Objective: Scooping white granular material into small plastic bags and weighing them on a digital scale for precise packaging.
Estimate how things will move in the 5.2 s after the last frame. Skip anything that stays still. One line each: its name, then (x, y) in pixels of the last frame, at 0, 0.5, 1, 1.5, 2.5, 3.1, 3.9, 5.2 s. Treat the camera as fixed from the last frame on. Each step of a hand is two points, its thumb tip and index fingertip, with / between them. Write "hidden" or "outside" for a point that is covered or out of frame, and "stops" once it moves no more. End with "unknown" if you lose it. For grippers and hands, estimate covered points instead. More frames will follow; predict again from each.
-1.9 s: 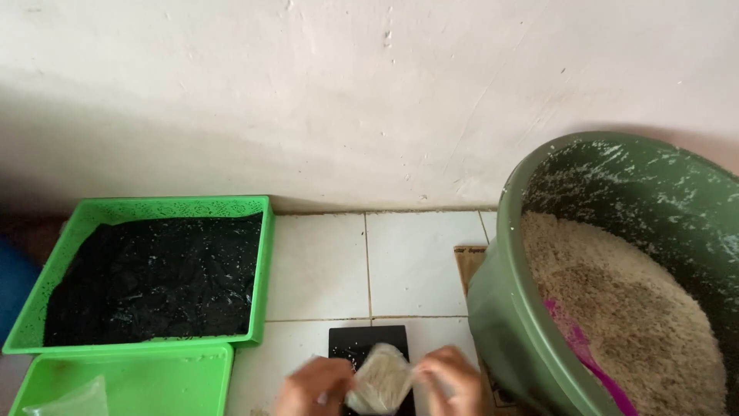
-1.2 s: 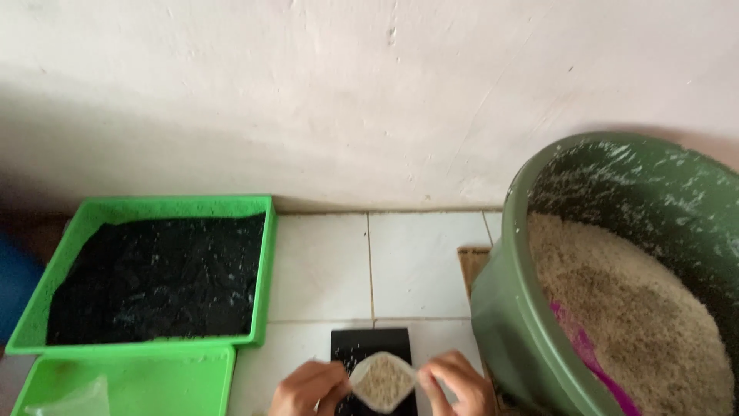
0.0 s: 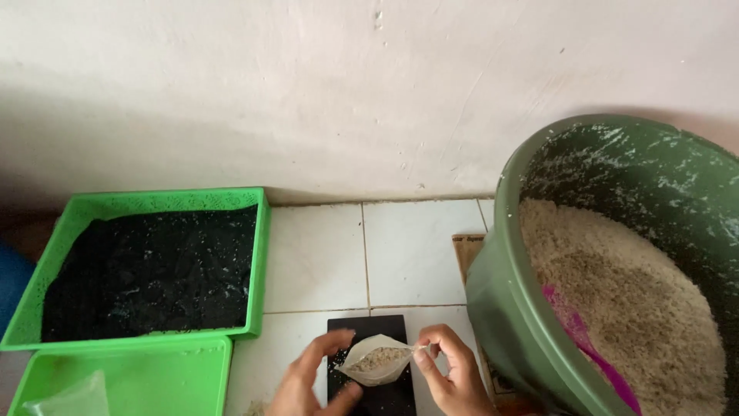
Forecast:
clear zip bag filled with white grains: (376, 361) (379, 369) (377, 372) (380, 371) (383, 381) (385, 380) (380, 381) (383, 372)
left hand: (364, 395)/(337, 328) (384, 390)/(358, 322) (381, 389)/(363, 324) (376, 386)/(368, 325) (346, 391)/(344, 360) (353, 394)/(347, 379) (335, 389)/(335, 376) (384, 382)/(361, 330)
right hand: (402, 388)/(399, 353) (397, 383)/(393, 358) (396, 383)/(395, 371) (405, 374)/(407, 368) (416, 386)/(415, 388) (413, 386)/(412, 388) (420, 379)/(423, 361) (399, 374)/(408, 327)

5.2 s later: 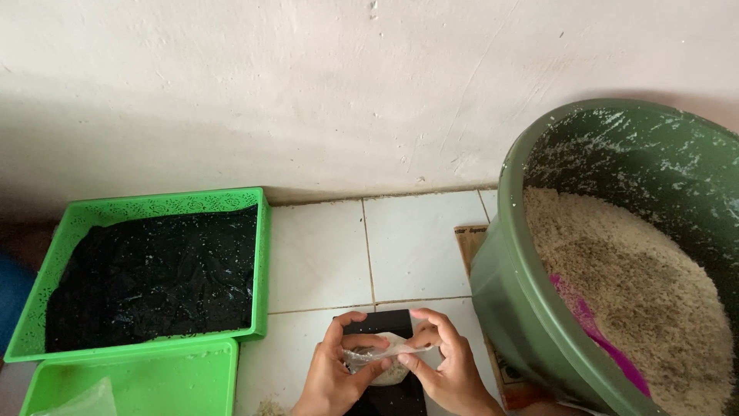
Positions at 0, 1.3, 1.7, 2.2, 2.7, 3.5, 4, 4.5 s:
clear zip bag filled with white grains: (387, 358) (382, 355) (386, 356) (390, 355) (387, 344) (378, 349) stops
left hand: (388, 368)/(363, 317) (344, 363)/(347, 335) (346, 363)/(342, 353) (352, 370)/(343, 355) (347, 352)/(334, 340) (366, 359)/(354, 307) (349, 356)/(349, 312) (345, 354)/(352, 321)
right hand: (404, 360)/(411, 313) (416, 354)/(424, 330) (421, 353)/(431, 332) (421, 356)/(439, 352) (422, 341)/(445, 340) (392, 352)/(388, 352) stops

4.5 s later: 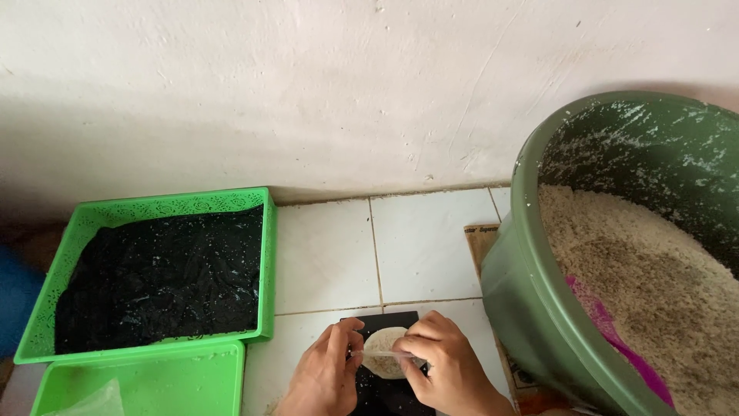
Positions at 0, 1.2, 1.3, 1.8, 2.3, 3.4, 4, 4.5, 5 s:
left hand: (352, 361)/(359, 327) (361, 364)/(365, 336) (359, 364)/(362, 332) (355, 364)/(361, 329) (362, 362)/(362, 331) (369, 367)/(373, 351) (365, 373)/(373, 342) (375, 368)/(377, 347) (364, 373)/(373, 345)
right hand: (402, 359)/(396, 358) (388, 364)/(382, 364) (390, 363)/(384, 363) (381, 362)/(378, 364) (381, 361)/(374, 358) (404, 366)/(394, 346) (398, 367)/(386, 358) (408, 363)/(400, 348) (402, 368)/(397, 354)

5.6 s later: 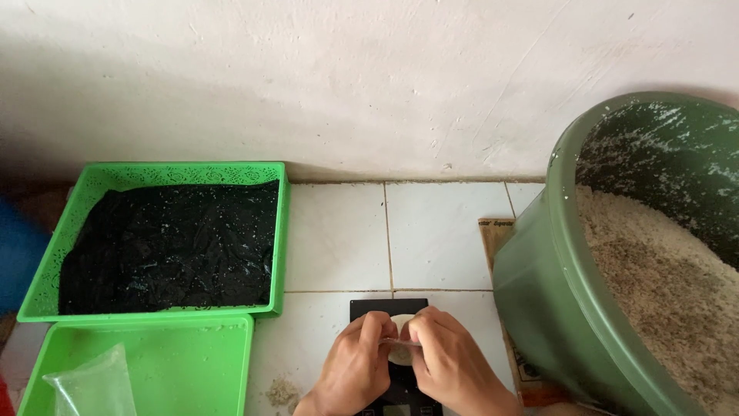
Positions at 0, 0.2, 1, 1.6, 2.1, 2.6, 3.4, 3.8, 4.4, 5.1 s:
right hand: (420, 348)/(416, 344) (427, 341)/(431, 336) (421, 344)/(430, 333) (441, 338)/(452, 328) (452, 339)/(469, 321) (442, 342)/(459, 321) (438, 346)/(452, 330) (428, 347)/(443, 328) (427, 344)/(439, 336) (423, 345)/(440, 334)

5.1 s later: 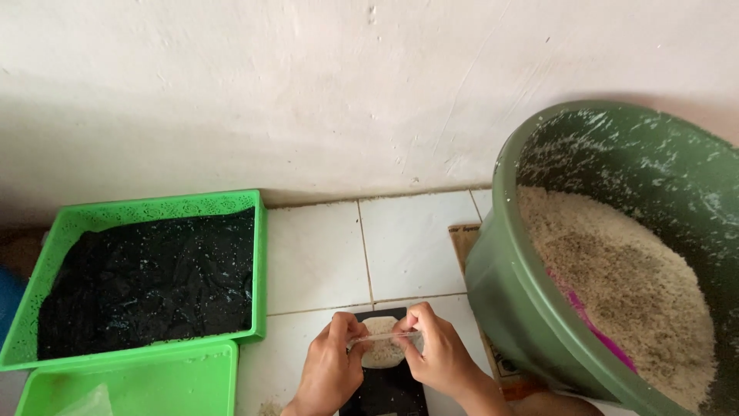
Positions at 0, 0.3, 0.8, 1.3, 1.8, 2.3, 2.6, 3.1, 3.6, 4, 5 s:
clear zip bag filled with white grains: (382, 342) (382, 345) (378, 348) (382, 342) (380, 342) (380, 343) (379, 344) (379, 347) (411, 375) (639, 223) (592, 233)
left hand: (362, 348)/(356, 333) (356, 354)/(359, 332) (356, 349)/(353, 332) (358, 345)/(351, 326) (359, 344)/(352, 325) (357, 347)/(353, 327) (357, 347)/(353, 326) (371, 355)/(341, 310) unknown
right hand: (398, 342)/(412, 330) (403, 344)/(421, 337) (398, 346)/(409, 338) (418, 341)/(427, 321) (410, 342)/(424, 322) (404, 344)/(423, 327) (398, 353)/(418, 331) (398, 349)/(419, 337) (449, 378)/(493, 350) outside (625, 308)/(626, 250)

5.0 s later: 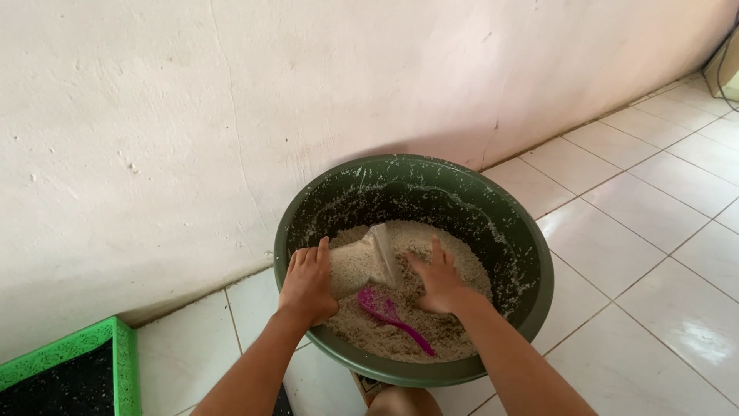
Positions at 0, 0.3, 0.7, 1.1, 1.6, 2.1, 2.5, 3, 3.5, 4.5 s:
clear zip bag filled with white grains: (361, 262) (363, 265) (367, 268) (368, 280) (370, 281) (372, 274) (375, 274) (373, 271) (376, 271) (378, 280)
left hand: (321, 299)/(324, 239) (321, 300)/(325, 241) (323, 302)/(332, 242) (324, 306)/(340, 247) (323, 303)/(343, 247) (323, 303)/(340, 244) (323, 304)/(340, 244) (326, 303)/(340, 243) (326, 303)/(338, 243) (333, 309)/(349, 246)
right hand: (416, 305)/(408, 260) (412, 289)/(418, 290) (416, 285)/(423, 283) (421, 288)/(423, 249) (412, 288)/(418, 233) (414, 278)/(408, 244) (413, 271)/(408, 259) (411, 272)/(409, 270) (412, 262)/(410, 268) (413, 257)/(406, 228)

